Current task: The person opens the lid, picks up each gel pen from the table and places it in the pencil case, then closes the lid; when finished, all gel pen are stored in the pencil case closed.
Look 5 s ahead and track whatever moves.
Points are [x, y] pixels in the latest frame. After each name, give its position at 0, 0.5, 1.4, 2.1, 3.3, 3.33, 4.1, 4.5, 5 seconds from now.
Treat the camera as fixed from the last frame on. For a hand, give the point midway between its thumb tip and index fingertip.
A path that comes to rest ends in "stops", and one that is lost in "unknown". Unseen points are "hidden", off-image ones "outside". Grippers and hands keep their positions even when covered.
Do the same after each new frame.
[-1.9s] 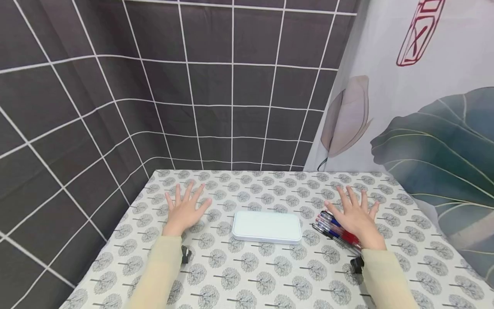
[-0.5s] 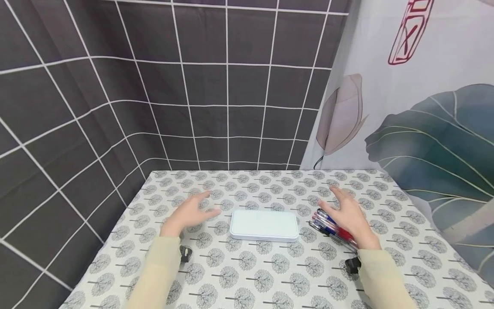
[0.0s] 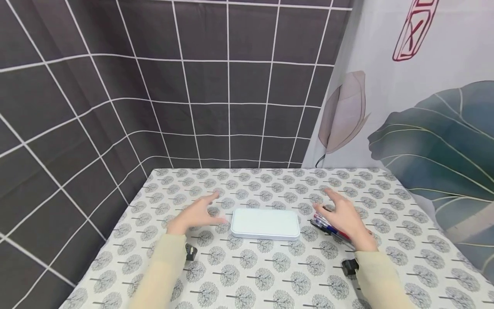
left hand: [225, 206] [232, 215] [238, 221] [242, 222] stops
right hand: [324, 197] [317, 200] [302, 208] [297, 211] [278, 224] [277, 224] [271, 233] stops

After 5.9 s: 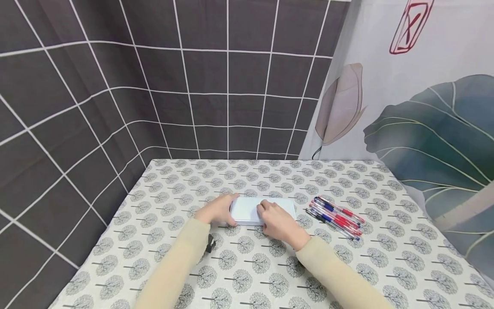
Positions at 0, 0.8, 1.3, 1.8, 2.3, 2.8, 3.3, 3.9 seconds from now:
right hand: [267, 219] [266, 218] [265, 218] [264, 217] [275, 214] [288, 211] [290, 207] [292, 194]

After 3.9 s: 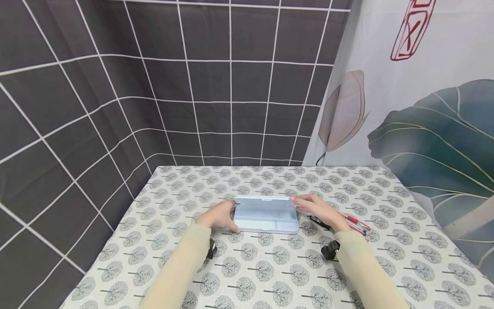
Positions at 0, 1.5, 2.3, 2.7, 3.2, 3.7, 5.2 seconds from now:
right hand: [296, 200] [299, 188] [299, 189] [299, 188] [299, 189] [305, 186] [323, 214]

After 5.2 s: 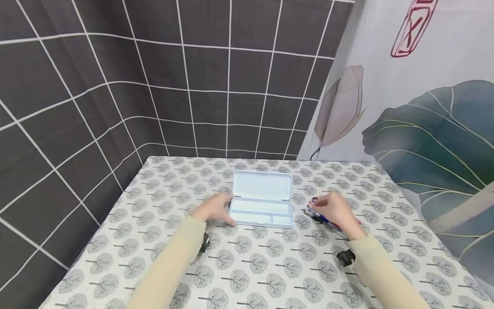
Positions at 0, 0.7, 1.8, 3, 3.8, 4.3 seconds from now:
black gel pen: [324, 222] [324, 222] [324, 222] [313, 210] [294, 203] [285, 201]
right hand: [317, 209] [330, 224] [334, 229] [321, 215] [300, 205] [290, 203]

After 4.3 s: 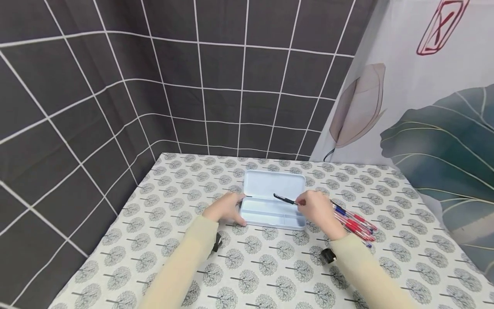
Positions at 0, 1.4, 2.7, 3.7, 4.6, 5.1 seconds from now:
black gel pen: [297, 203] [273, 207] [271, 212] stops
right hand: [302, 205] [278, 208] [276, 212] [283, 209] [299, 207] [306, 209]

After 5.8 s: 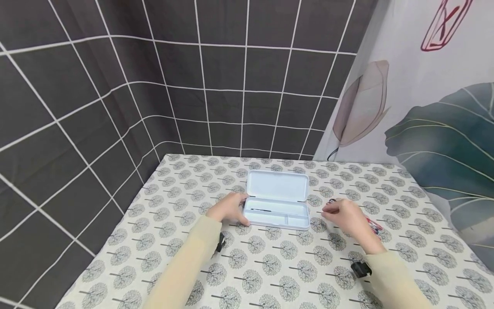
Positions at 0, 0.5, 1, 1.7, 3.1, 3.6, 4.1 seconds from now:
blue gel pen: [347, 228] [347, 228] [347, 228] [348, 228] [345, 228] [342, 223] [335, 214]
right hand: [326, 213] [338, 216] [349, 223] [356, 229] [351, 233] [348, 226] [341, 218]

